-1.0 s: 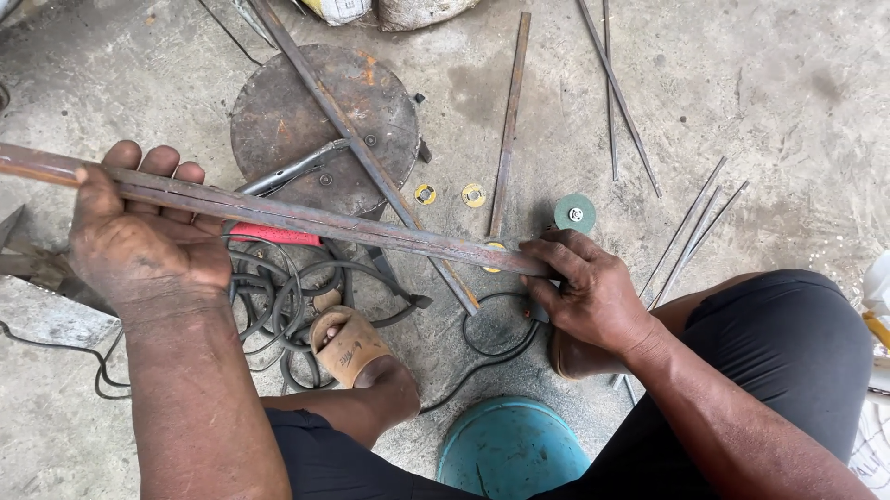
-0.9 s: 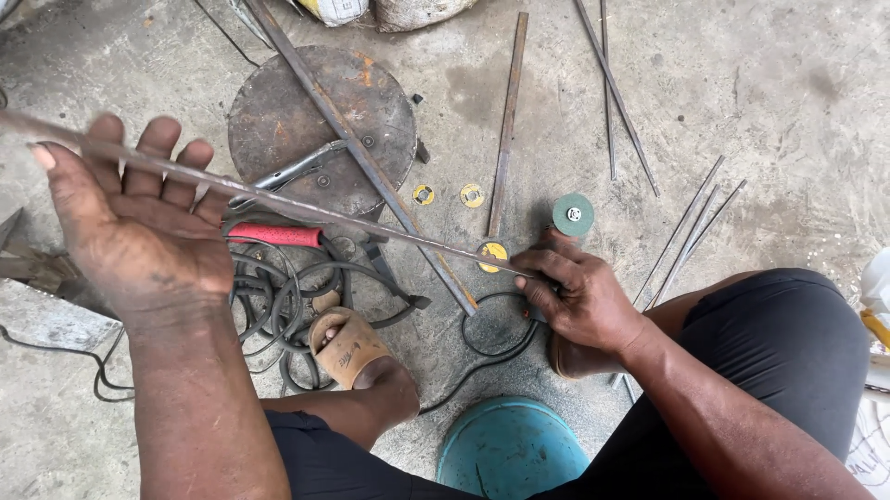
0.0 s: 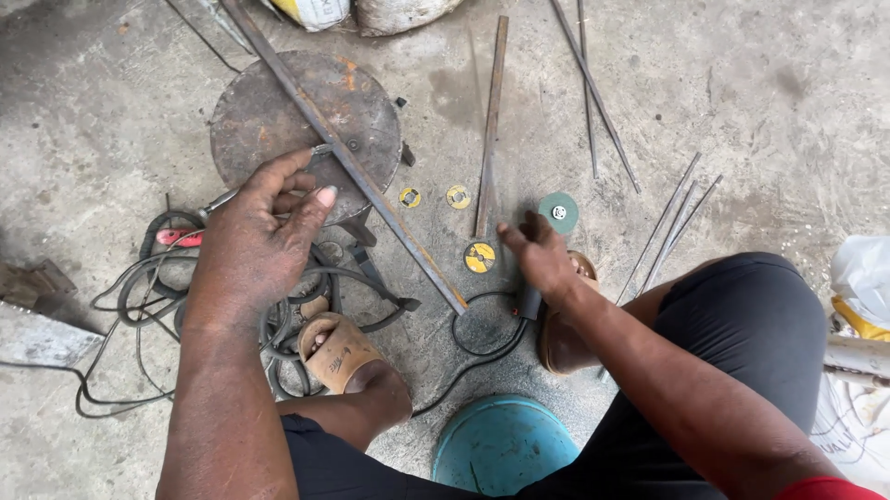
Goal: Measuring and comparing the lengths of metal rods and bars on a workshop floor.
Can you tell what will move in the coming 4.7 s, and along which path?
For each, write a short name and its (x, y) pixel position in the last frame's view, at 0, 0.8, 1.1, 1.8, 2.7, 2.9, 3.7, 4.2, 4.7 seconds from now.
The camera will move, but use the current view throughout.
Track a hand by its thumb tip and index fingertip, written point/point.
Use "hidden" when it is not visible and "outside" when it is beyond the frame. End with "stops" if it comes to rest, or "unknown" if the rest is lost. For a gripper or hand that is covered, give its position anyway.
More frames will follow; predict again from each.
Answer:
rusty flat metal bar: (485, 139) (504, 163) stops
orange angle grinder with green disc: (548, 243) (548, 243) (548, 243) (548, 243) (536, 254) (536, 256) (547, 214) (779, 187) (640, 136)
left hand: (325, 197)/(309, 156) (297, 208)/(277, 164) (84, 303)/(60, 273) unknown
right hand: (501, 229)/(522, 215) (807, 457)/(847, 434) (740, 415)/(766, 373) (790, 376)/(856, 318) (522, 276)/(540, 287) (513, 286)/(532, 292) (516, 241)/(537, 245) (735, 196)/(703, 119) (596, 164)/(604, 161)

